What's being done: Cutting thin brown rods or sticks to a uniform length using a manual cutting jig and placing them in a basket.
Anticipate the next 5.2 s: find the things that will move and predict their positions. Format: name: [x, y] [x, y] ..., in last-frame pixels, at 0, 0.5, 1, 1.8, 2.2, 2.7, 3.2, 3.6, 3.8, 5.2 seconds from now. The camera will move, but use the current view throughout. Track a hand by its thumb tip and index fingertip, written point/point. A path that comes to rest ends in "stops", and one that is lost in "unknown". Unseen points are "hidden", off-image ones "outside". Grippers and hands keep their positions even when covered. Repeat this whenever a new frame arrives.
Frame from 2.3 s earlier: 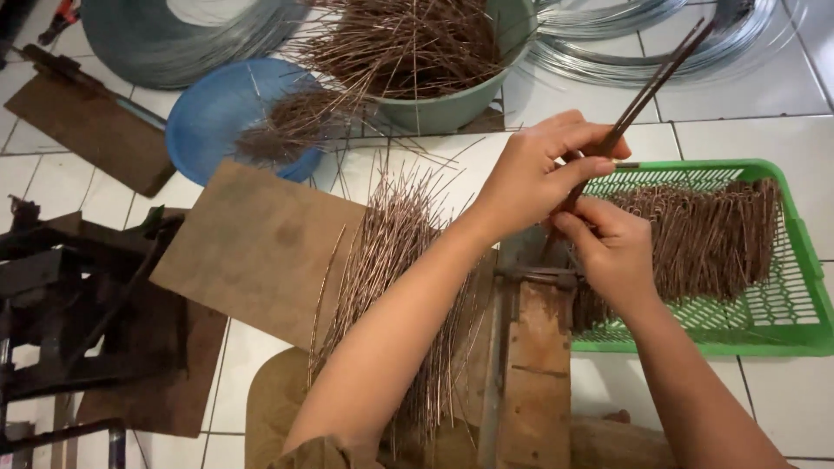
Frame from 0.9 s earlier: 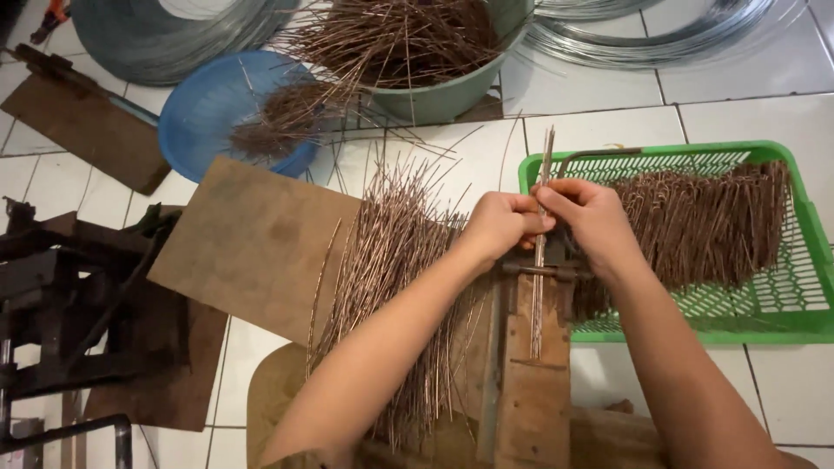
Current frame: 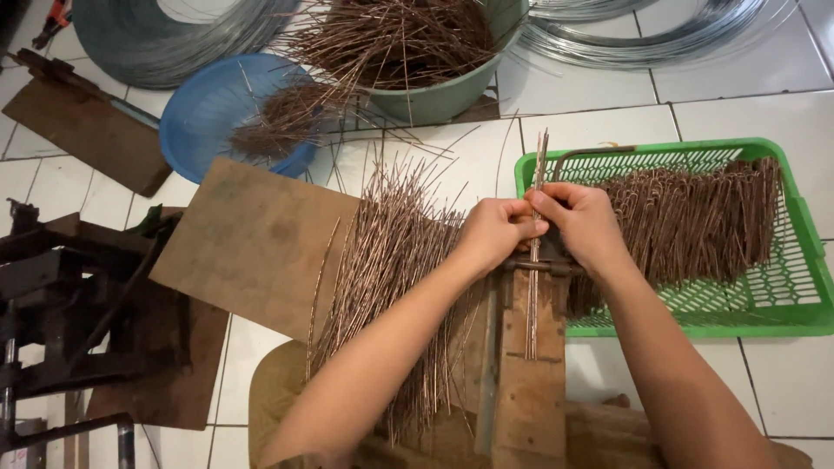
first bundle of thin brown rods: [536, 245] [539, 246] [540, 241] [548, 253] [547, 305] [547, 359] [548, 354] [548, 353] [545, 351] [580, 322]
bent metal lever handle of the jig: [559, 164] [559, 164] [559, 164] [597, 114] [672, 253] [632, 373] [637, 272] [644, 143] [592, 145] [583, 266]
left hand: [542, 225]/[538, 225] [548, 328]/[484, 257] [547, 316]/[486, 266] [543, 324]/[492, 275] [544, 313]/[495, 261] [560, 320]/[500, 269] [566, 324]/[510, 277] [562, 325]/[486, 269] [558, 330]/[484, 269] [571, 342]/[515, 266]
right hand: [528, 194]/[532, 195] [529, 203]/[533, 199] [541, 192]/[530, 205] [581, 97]/[632, 63] [727, 202]/outside outside unknown

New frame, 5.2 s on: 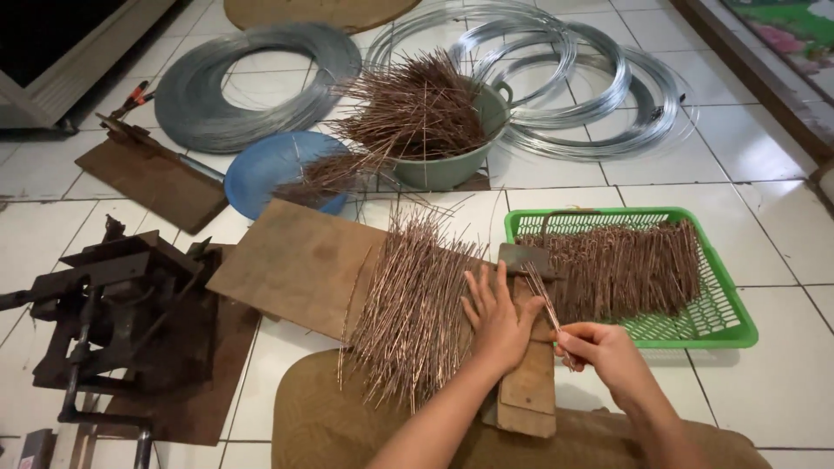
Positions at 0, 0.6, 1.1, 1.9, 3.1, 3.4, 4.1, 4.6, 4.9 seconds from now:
first bundle of thin brown rods: [550, 313] [537, 253] [570, 283] [560, 292] hidden hidden hidden hidden hidden
second bundle of thin brown rods: hidden hidden hidden hidden hidden [424, 293] [450, 314] [508, 266] [488, 289]
left hand: [540, 295]/[500, 260] [555, 308]/[500, 264] [559, 338]/[505, 270] [454, 309]/[448, 295] [439, 317]/[428, 316] [442, 309]/[432, 309] [449, 294]/[451, 280] [519, 271]/[520, 250] [477, 269]/[470, 249]
right hand: [559, 336]/[553, 340] [540, 280]/[539, 274] [561, 311]/[569, 308] [558, 313]/[575, 315] [496, 318]/[496, 315] [496, 317]/[496, 315] [500, 315]/[500, 314] [537, 299]/[529, 293] [518, 315]/[501, 309]

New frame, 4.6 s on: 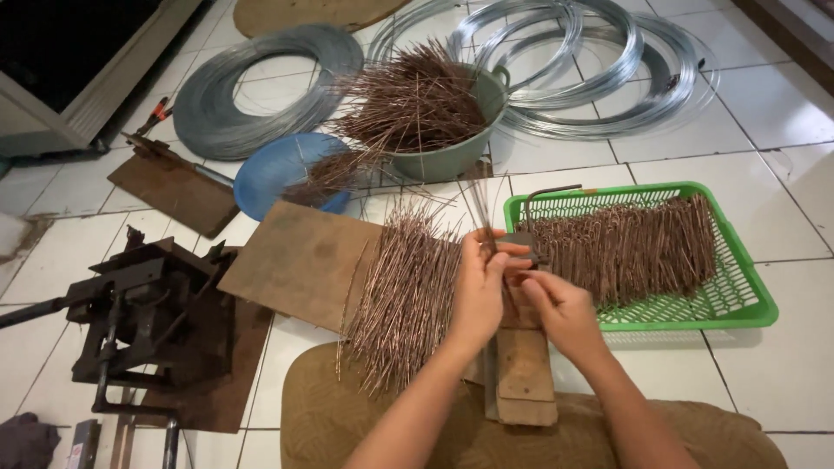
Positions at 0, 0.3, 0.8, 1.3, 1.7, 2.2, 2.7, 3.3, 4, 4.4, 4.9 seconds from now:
second bundle of thin brown rods: [493, 250] [476, 274] [474, 286] [483, 284] [468, 275] [473, 288] [478, 287] [529, 251] [555, 253] [569, 160] [524, 169]
left hand: [499, 254]/[499, 233] [463, 255]/[457, 236] [465, 267]/[465, 251] [482, 266]/[495, 247] [476, 271]/[482, 249] [472, 271]/[477, 250] [478, 274]/[488, 254] [538, 275]/[546, 239] [546, 262]/[556, 256] [559, 177]/[561, 165] [541, 169]/[540, 162]
right hand: [525, 282]/[518, 276] [506, 298]/[491, 294] [503, 309]/[486, 313] [506, 320]/[489, 333] [496, 325]/[486, 330] [510, 312]/[502, 318] [508, 314]/[489, 337] [519, 305]/[515, 300] [542, 298]/[539, 298] [544, 221]/[538, 228] [509, 216]/[515, 222]

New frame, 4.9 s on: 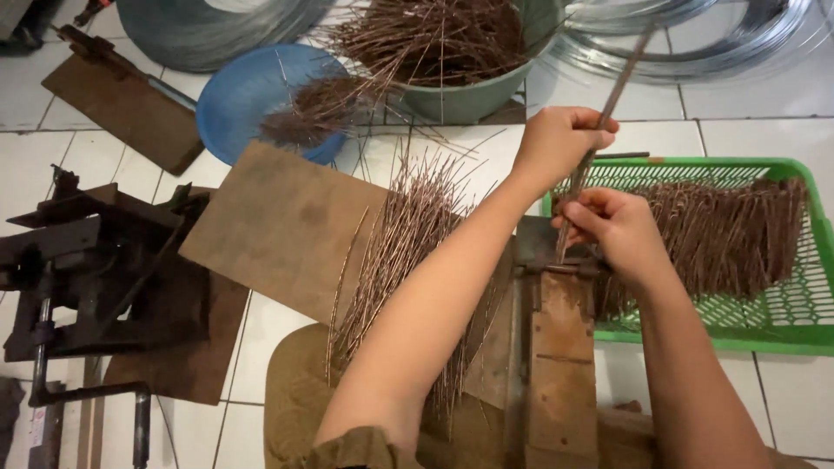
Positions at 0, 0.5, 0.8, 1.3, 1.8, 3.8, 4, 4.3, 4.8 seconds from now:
second bundle of thin brown rods: [596, 141] [552, 222] [554, 231] [560, 244] [561, 249] [563, 296] [582, 301] [570, 338] [560, 348]
bent metal lever handle of the jig: [593, 158] [593, 158] [593, 158] [593, 158] [593, 158] [664, 161] [672, 243] [685, 360] [674, 260]
left hand: [618, 141]/[615, 130] [571, 195]/[560, 188] [566, 208]/[561, 200] [574, 219]/[571, 211] [576, 233]/[568, 228] [564, 304]/[516, 262] [556, 297]/[514, 254] [560, 298]/[508, 256] [573, 305]/[510, 263]
right hand: [565, 207]/[571, 216] [581, 189]/[569, 207] [564, 190]/[558, 191] [559, 202]/[561, 196] [560, 207]/[562, 197] [719, 70]/[820, 20] unknown

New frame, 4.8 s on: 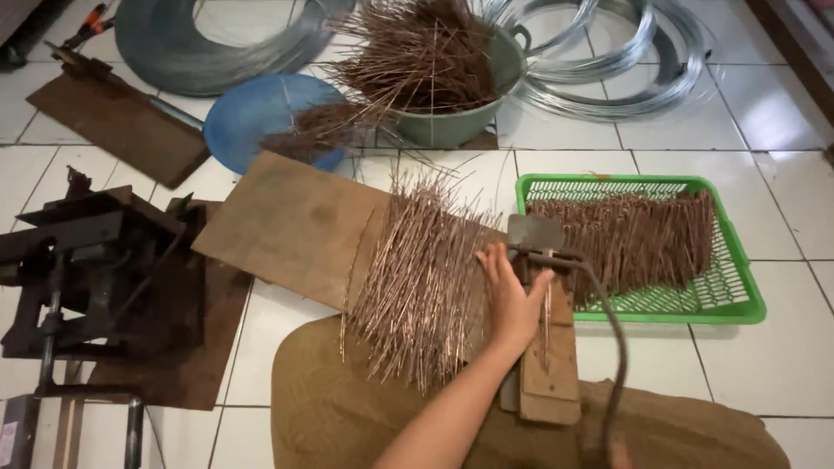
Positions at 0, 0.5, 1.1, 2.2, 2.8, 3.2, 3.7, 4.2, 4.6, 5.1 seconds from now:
second bundle of thin brown rods: [546, 313] [556, 316] [555, 313] [588, 305] [651, 239] [606, 255] [590, 276] hidden hidden hidden
third bundle of thin brown rods: hidden hidden hidden hidden hidden hidden hidden hidden [454, 267] [476, 266]
bent metal lever handle of the jig: [627, 235] [612, 148] [553, 192] [566, 192] stops
left hand: [554, 276]/[500, 248] [561, 278]/[491, 245] [560, 277]/[519, 234] [566, 276]/[532, 235] [538, 287]/[512, 239] [523, 280]/[504, 242] [474, 303]/[451, 284] [462, 297]/[456, 292] [468, 285]/[459, 282] [474, 274]/[480, 264]

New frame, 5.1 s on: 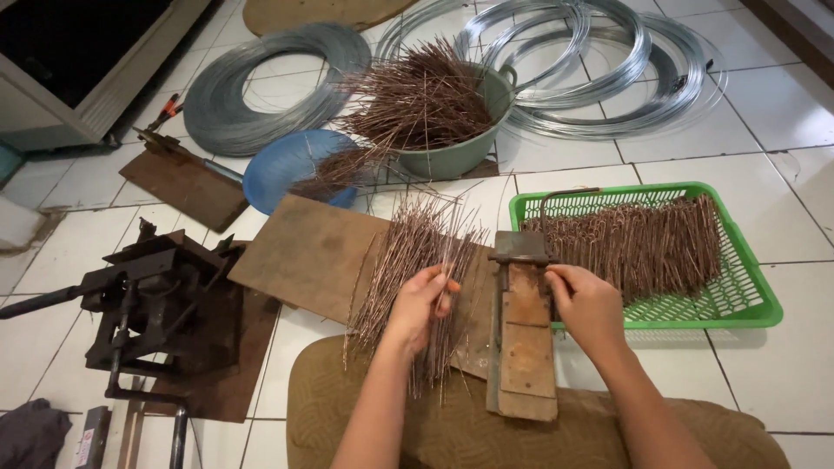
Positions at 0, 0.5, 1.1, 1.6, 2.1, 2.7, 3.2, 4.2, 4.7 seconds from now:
third bundle of thin brown rods: [446, 271] [489, 232] [485, 240] [383, 274] [456, 232] [492, 242] [532, 233] [570, 248] [565, 165]
left hand: [443, 278]/[451, 270] [510, 251]/[506, 228] [502, 254]/[500, 229] [375, 259]/[365, 248] [477, 239]/[472, 220] [507, 247]/[511, 230] [549, 267]/[534, 224] [549, 264]/[556, 255] [557, 186]/[558, 178]
right hand: [550, 272]/[549, 269] [576, 263]/[574, 261] [525, 291]/[522, 284] [481, 315]/[480, 303] [553, 266]/[538, 271] [530, 285]/[507, 291] [525, 293]/[526, 295] [545, 296]/[544, 295] [538, 225]/[535, 226]

